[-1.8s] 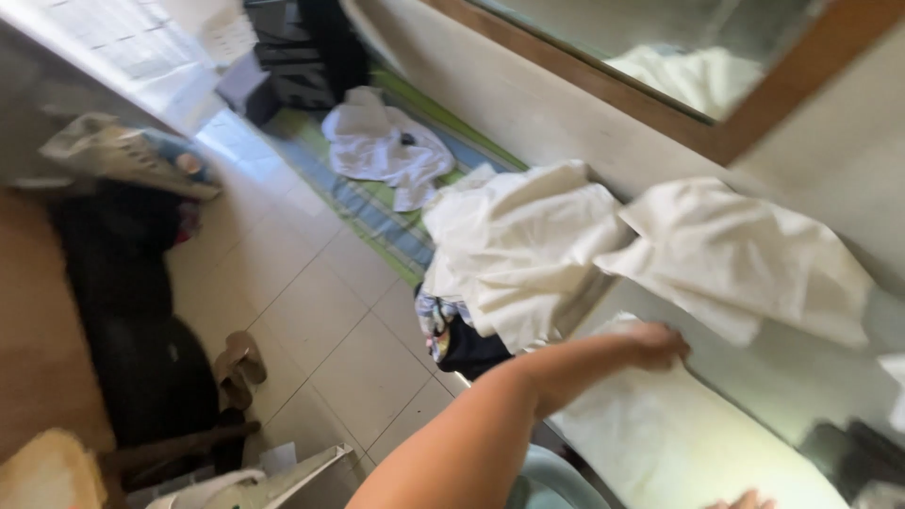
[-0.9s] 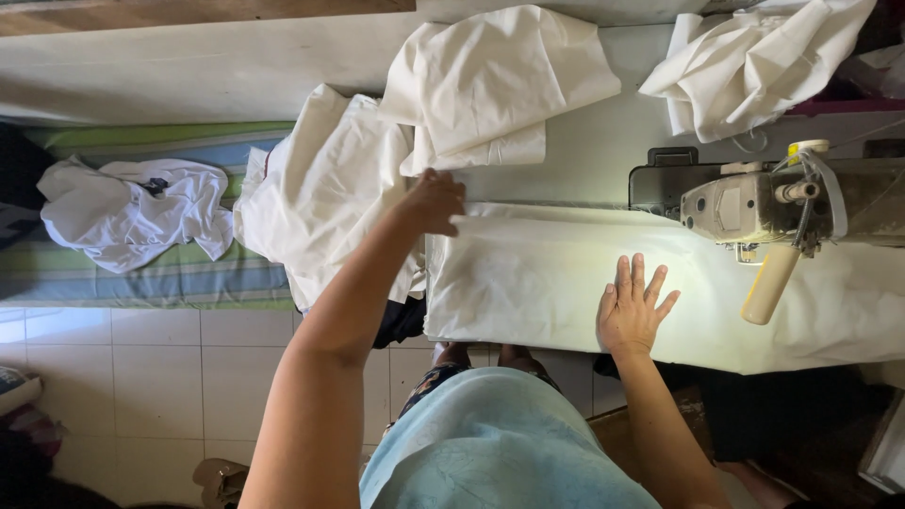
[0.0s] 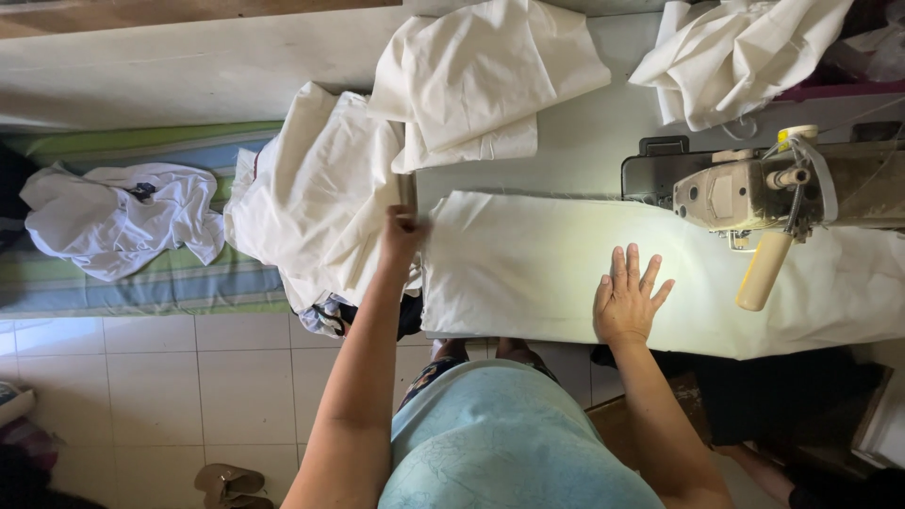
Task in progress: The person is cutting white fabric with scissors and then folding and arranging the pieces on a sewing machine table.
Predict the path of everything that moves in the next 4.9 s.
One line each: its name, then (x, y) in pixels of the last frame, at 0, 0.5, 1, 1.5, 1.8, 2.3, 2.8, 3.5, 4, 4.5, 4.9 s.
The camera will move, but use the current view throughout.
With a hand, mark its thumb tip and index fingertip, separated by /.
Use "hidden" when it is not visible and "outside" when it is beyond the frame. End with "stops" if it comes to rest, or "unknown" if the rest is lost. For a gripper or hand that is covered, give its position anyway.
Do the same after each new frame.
white fabric panel: (658, 276) (660, 275) (657, 273) (661, 275) (662, 274) (658, 277) (529, 261) (562, 252) stops
left hand: (424, 228)/(406, 211) (443, 194)/(436, 167) (469, 206)/(473, 184) (464, 198)/(462, 189) (461, 211)/(460, 194) (454, 246)/(422, 238) (305, 218)/(296, 236) (460, 222)/(455, 211) (573, 352)/(580, 342) (538, 343)/(540, 330) (522, 330)/(521, 316)
right hand: (606, 280)/(618, 250) (607, 278)/(619, 249) (609, 276)/(620, 247) (609, 277)/(620, 247) (609, 277)/(620, 247) (601, 277)/(612, 247) (558, 282)/(570, 251) (534, 241)/(509, 219) (592, 270)/(602, 256) (589, 308)/(586, 292) (576, 304)/(578, 292)

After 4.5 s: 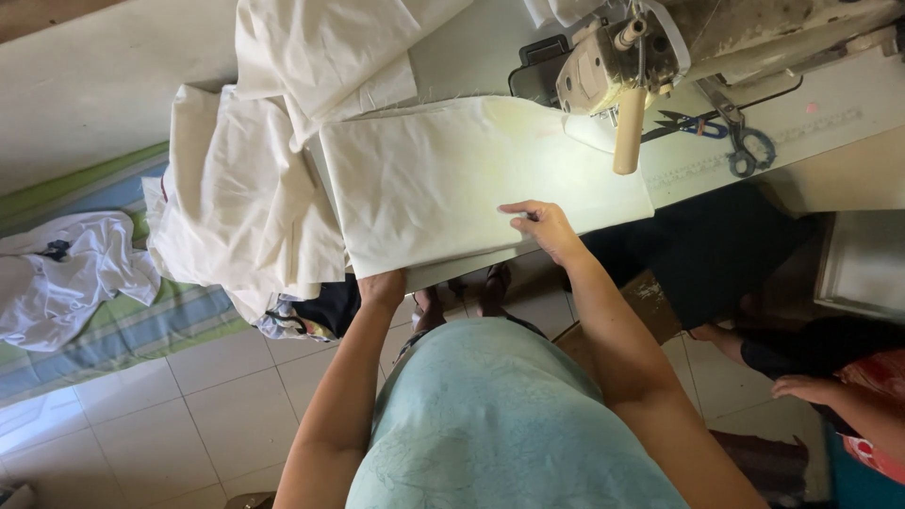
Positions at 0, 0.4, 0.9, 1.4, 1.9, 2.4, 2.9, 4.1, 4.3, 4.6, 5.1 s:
white fabric panel: (467, 181) (464, 182) (440, 174) (447, 169) (447, 170) (447, 169) (446, 167) (446, 169) (445, 165) (463, 188) (472, 189)
left hand: (451, 267)/(452, 255) (438, 262)/(435, 249) (411, 241)/(402, 235) (409, 242)/(398, 239) (407, 266)/(389, 261) (394, 293)/(387, 262) (381, 294)/(370, 268) (371, 301)/(366, 278) (375, 249)/(375, 226) (395, 226)/(384, 197) (400, 215)/(391, 187)
right hand: (511, 227)/(504, 212) (499, 227)/(497, 214) (496, 207)/(492, 193) (491, 206)/(489, 191) (494, 207)/(491, 191) (503, 203)/(495, 186) (506, 203)/(496, 184) (508, 205)/(498, 186) (507, 205)/(499, 185) (474, 196)/(463, 188) (417, 191)/(406, 160)

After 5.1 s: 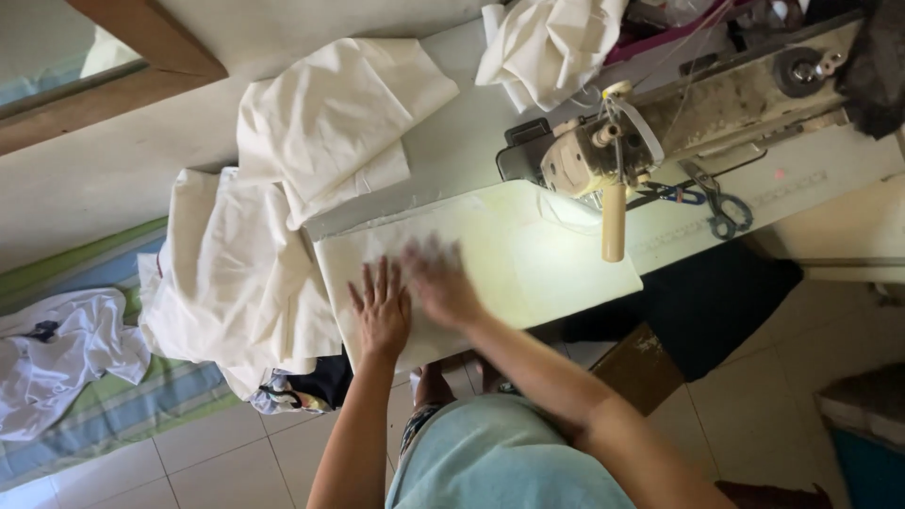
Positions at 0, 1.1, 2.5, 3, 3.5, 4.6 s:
white fabric panel: (474, 269) (455, 259) (434, 268) (431, 268) (429, 269) (402, 285)
large dark-handled scissors: (715, 198) (679, 295) (527, 343) (515, 319) (503, 282) (614, 367)
left hand: (404, 295)/(394, 267) (442, 273)/(438, 241) (505, 320)/(483, 269) (505, 324)/(479, 268) (501, 324)/(476, 268) (486, 212)/(492, 201)
right hand: (420, 275)/(409, 246) (670, 318)/(662, 329) (522, 383)/(541, 387) (515, 348)/(533, 361) (507, 304)/(522, 321) (605, 415)/(624, 417)

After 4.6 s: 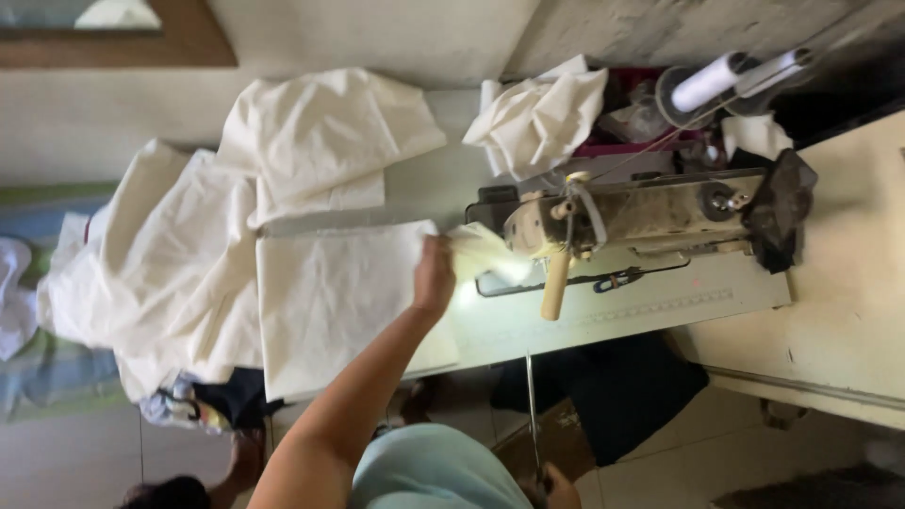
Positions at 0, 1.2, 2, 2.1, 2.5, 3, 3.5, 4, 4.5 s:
white fabric panel: (351, 308) (414, 266) (417, 275) (417, 275) (416, 274) (420, 283) (420, 286) (419, 291) (416, 294)
large dark-handled scissors: (536, 431) (491, 407) (485, 395) (485, 394) (486, 399) (483, 392) (478, 381) (473, 370) (465, 359)
left hand: (447, 257)/(455, 249) (459, 326)/(490, 338) (460, 350)/(438, 304) (461, 351)/(438, 304) (462, 353)/(438, 304) (462, 366)/(440, 313) (461, 373)/(439, 317) stops
right hand: (519, 480)/(536, 485) (489, 457)/(503, 456) (480, 440)/(493, 449) (481, 441)/(493, 449) (481, 449)/(495, 452) (477, 438)/(492, 443) (471, 426)/(486, 434) (465, 410)/(480, 421) (460, 396)/(472, 409)

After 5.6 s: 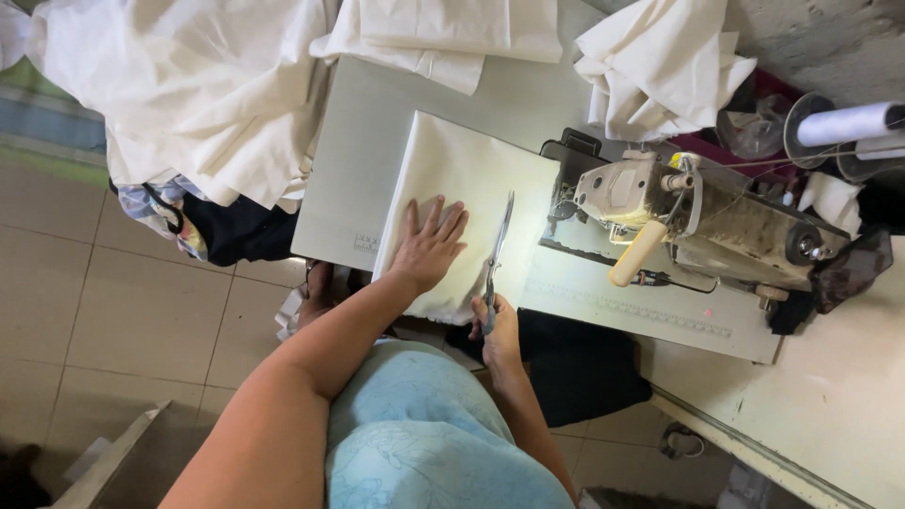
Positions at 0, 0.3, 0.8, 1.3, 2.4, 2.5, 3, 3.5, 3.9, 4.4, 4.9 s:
white fabric panel: (464, 219) (463, 223) (460, 222) (453, 224) (438, 154) (433, 177) (443, 177) (435, 180) (430, 198) (423, 221) (426, 225)
large dark-handled scissors: (493, 264) (499, 247) (504, 233) (507, 215) (506, 375) (485, 365) (474, 311) (488, 307) (492, 294) (502, 284) (502, 287)
left hand: (465, 244)/(467, 216) (476, 216)/(474, 176) (480, 220)/(474, 173) (480, 222)/(473, 176) (434, 215)/(453, 196) (432, 249)/(449, 219) (447, 224)/(450, 193) (432, 232)/(444, 198) (427, 250)/(444, 216) (421, 267)/(442, 235) (419, 270)/(442, 240)
right hand: (474, 294)/(478, 311) (486, 274)/(481, 295) (491, 253)/(487, 274) (498, 234)/(490, 257) (476, 407)/(479, 415) (472, 406)/(461, 397) (498, 347)/(450, 340) (505, 342)/(476, 344) (510, 329)/(472, 326) (511, 321)/(476, 319) (508, 333)/(471, 327)

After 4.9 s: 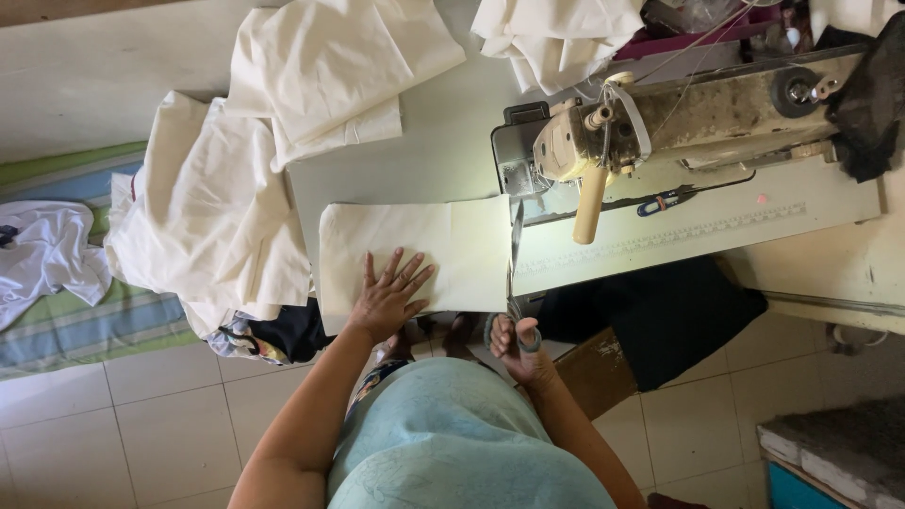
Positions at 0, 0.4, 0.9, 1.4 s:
white fabric panel: (416, 260) (421, 272) (446, 205) (326, 49)
large dark-handled scissors: (513, 280) (517, 288) (616, 283) (670, 209)
left hand: (429, 301)/(435, 267) (431, 312)/(436, 281) (436, 164)/(436, 151) (216, 136)/(193, 111)
right hand: (536, 320)/(503, 328) (535, 321)/(514, 331) (608, 305)/(599, 318) (645, 244)/(670, 250)

